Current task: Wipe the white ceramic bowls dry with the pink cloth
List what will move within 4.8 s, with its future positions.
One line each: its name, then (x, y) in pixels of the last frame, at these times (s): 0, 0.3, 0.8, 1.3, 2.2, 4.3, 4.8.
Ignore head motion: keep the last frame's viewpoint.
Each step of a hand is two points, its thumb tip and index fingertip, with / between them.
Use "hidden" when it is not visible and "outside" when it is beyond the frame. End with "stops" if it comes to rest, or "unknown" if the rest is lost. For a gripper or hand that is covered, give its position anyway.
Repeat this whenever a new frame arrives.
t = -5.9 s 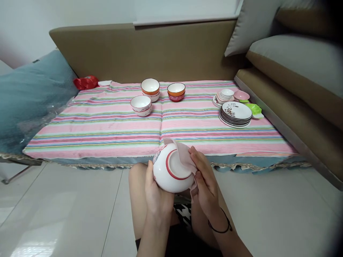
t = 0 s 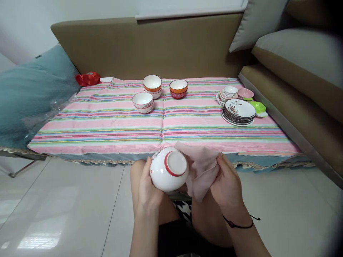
white ceramic bowl with red rim and pattern: (169, 170) (170, 170) (171, 171) (170, 172) (171, 172) (182, 151) (181, 107)
pink cloth: (201, 169) (197, 169) (185, 164) (182, 166) (186, 164) hidden hidden
right hand: (217, 153)/(215, 157) (214, 151)/(206, 151) (199, 171)/(187, 166) (190, 181)/(179, 175) (184, 179)/(179, 160) unknown

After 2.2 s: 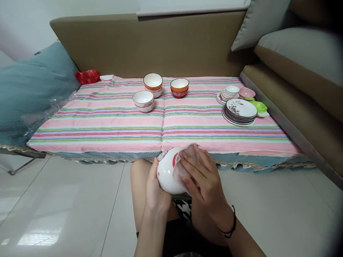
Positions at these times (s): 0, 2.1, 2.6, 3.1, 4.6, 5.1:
white ceramic bowl with red rim and pattern: (171, 171) (185, 146) (183, 97) (159, 114) (146, 132) (148, 125)
pink cloth: (186, 163) hidden hidden hidden (195, 127) (198, 128)
left hand: (158, 157)/(167, 151) (172, 151)/(166, 142) (166, 110)/(167, 102) (151, 125)/(152, 125) (138, 145)/(140, 146) (140, 139)/(142, 141)

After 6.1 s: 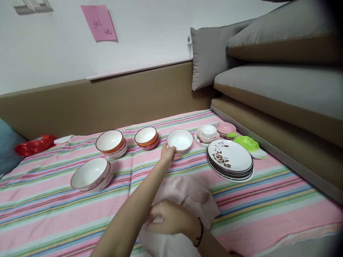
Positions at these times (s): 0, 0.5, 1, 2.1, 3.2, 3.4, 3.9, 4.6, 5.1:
white ceramic bowl with red rim and pattern: (180, 142) (181, 126) (182, 128) (182, 131) stops
pink cloth: (182, 207) (196, 190) (198, 190) (175, 226) (163, 234) (163, 234) (163, 234) (168, 227) (166, 224)
white ceramic bowl with red rim and pattern: (91, 174) (91, 174) (91, 174) (93, 179) (147, 185) (155, 184) (140, 197) (126, 196) (116, 190)
left hand: (176, 148)/(170, 142) (181, 130)/(174, 130) (183, 130)/(179, 132) (93, 194)/(83, 188) (138, 204)/(134, 204) (143, 206)/(140, 190) (116, 196)/(136, 187) (104, 198)/(126, 191) (112, 201)/(106, 186)
right hand: (151, 214)/(152, 214) (172, 183)/(168, 185) (166, 192)/(162, 195) (158, 201)/(163, 211) (162, 186)/(157, 175) (170, 181)/(162, 177) (151, 198)/(145, 204) (140, 248)/(139, 227) (140, 222)/(144, 229)

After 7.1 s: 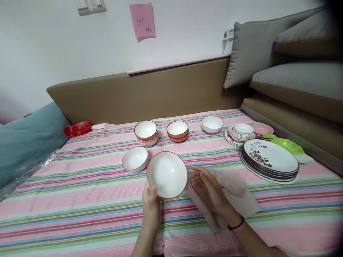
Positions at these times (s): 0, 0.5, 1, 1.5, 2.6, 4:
white ceramic bowl with red rim and pattern: (167, 176) (179, 183) (178, 183) (156, 170) (152, 175) (148, 178)
left hand: (159, 183)/(157, 172) (160, 174)/(169, 171) (162, 169)/(169, 170) (144, 168)/(148, 162) (138, 174)/(145, 167) (133, 175)/(141, 169)
right hand: (200, 173)/(193, 172) (201, 172)/(184, 182) (196, 169)/(190, 181) (217, 134)/(212, 131) (216, 132)/(214, 131) (214, 135)/(215, 135)

